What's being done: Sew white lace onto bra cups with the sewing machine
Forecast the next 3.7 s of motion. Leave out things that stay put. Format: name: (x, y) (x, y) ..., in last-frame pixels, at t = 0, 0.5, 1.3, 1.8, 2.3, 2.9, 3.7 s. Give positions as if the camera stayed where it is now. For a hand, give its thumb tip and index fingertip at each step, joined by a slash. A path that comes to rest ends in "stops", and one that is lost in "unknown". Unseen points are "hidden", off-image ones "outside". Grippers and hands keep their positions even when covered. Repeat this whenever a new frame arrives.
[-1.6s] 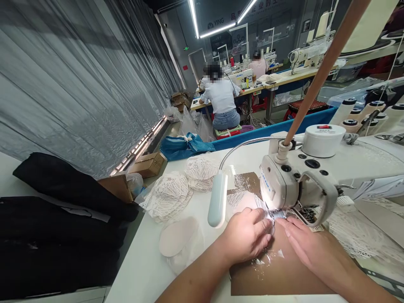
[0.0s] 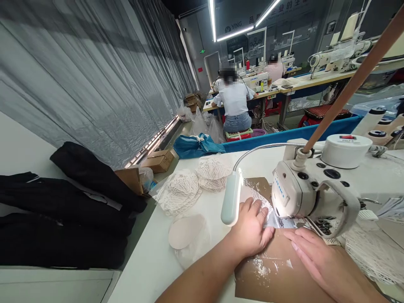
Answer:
bra cup with white lace: (254, 205) (240, 213) outside (283, 275) (291, 280) (276, 264) (269, 251)
left hand: (275, 230)/(269, 210) (264, 224)/(250, 205) outside/(257, 271) (269, 237)/(268, 236) (289, 257)/(291, 242) (275, 248)/(283, 226) (288, 264)/(284, 240)
right hand: (300, 245)/(282, 233) (299, 246)/(283, 237) (300, 252)/(294, 248) (294, 261)/(303, 272) (301, 249)/(286, 241) (296, 245)/(283, 233) (306, 249)/(284, 236)

